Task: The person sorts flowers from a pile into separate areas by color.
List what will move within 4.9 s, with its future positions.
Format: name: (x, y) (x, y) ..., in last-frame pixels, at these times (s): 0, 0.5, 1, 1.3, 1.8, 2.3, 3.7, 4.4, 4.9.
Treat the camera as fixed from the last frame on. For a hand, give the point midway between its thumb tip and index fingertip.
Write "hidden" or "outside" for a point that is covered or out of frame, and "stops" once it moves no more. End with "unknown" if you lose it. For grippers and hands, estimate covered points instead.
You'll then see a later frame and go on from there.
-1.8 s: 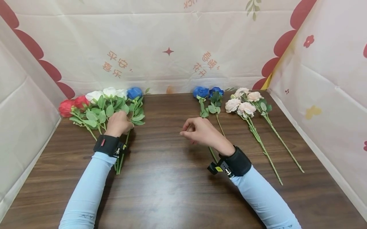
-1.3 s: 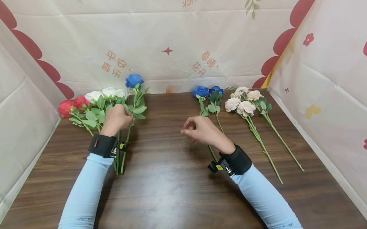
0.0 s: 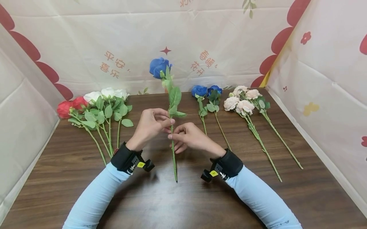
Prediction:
blue rose: (171, 117) (171, 118) (179, 119) (185, 114) (187, 115) (187, 115) (187, 112) stops
left hand: (179, 119) (178, 118) (172, 118) (160, 110) (151, 105) (153, 106) (146, 114) (126, 126) (125, 126)
right hand: (175, 138) (175, 140) (183, 138) (192, 132) (194, 130) (194, 132) (182, 128) stops

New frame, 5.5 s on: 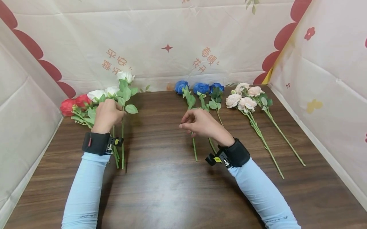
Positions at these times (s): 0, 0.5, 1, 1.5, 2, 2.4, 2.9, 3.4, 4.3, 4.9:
white rose: (123, 108) (132, 108) (155, 113) (170, 114) (170, 113) (171, 113) (168, 108) (170, 113) (172, 115) (172, 115)
left hand: (130, 116) (139, 112) (163, 116) (177, 118) (178, 116) (166, 106) (154, 101) (155, 102) stops
right hand: (187, 126) (187, 126) (184, 127) (176, 134) (177, 135) (178, 134) (178, 125) (178, 128) (182, 126) (181, 124)

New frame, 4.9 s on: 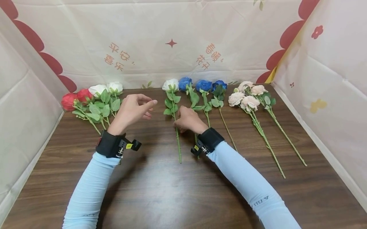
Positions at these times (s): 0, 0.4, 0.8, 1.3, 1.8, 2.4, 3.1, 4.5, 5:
white rose: (115, 108) (115, 108) (115, 108) (115, 108) (120, 111) (121, 109) (131, 103) (172, 107) (155, 109)
left hand: (161, 101) (161, 102) (134, 109) (121, 118) (122, 120) (123, 117) (137, 110) (177, 110) (149, 88)
right hand: (183, 122) (184, 119) (184, 118) (184, 119) (185, 119) (186, 118) (187, 118) (175, 130) (164, 130)

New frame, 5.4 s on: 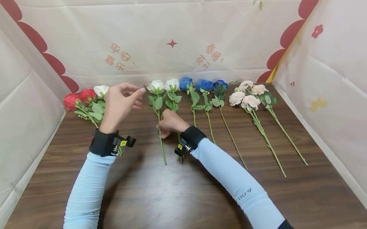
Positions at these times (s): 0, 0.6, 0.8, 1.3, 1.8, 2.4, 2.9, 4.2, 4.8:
white rose: (102, 98) (102, 98) (102, 98) (102, 98) (102, 98) (102, 98) (116, 106) (121, 104) (154, 109)
left hand: (149, 89) (151, 92) (152, 93) (160, 99) (167, 114) (116, 114) (117, 118) (116, 114) (144, 110)
right hand: (165, 129) (165, 129) (166, 127) (180, 116) (184, 117) stops

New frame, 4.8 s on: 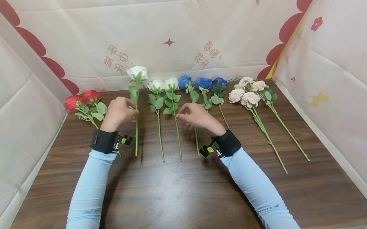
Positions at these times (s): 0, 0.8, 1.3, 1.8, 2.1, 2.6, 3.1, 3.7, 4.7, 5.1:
white rose: (136, 106) (174, 110) (177, 108) (172, 116) (149, 117) (136, 111) (137, 111) (138, 111) (141, 113) (141, 113)
left hand: (142, 110) (180, 117) (182, 116) (149, 107) (128, 103) (122, 101) (126, 101) (129, 101) (133, 104) (130, 105)
right hand: (183, 116) (178, 113) (180, 110) (176, 118) (154, 121) (143, 112) (143, 111) (144, 114) (161, 115) (173, 122)

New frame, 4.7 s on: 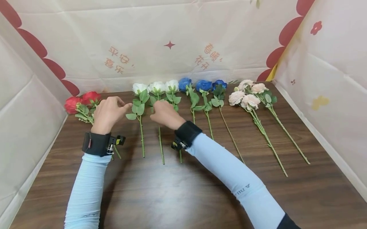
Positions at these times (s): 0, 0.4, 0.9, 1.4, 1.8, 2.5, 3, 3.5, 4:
red rose: (93, 104) (93, 104) (93, 104) (104, 115) (104, 114) (107, 103) (139, 109) (175, 112) (180, 112)
left hand: (134, 106) (130, 106) (109, 116) (110, 122) (108, 120) (113, 106) (144, 107) (178, 115) (181, 118)
right hand: (162, 117) (173, 124) (178, 122) (180, 121) (180, 121) (184, 117) (184, 115) (181, 110) (183, 109)

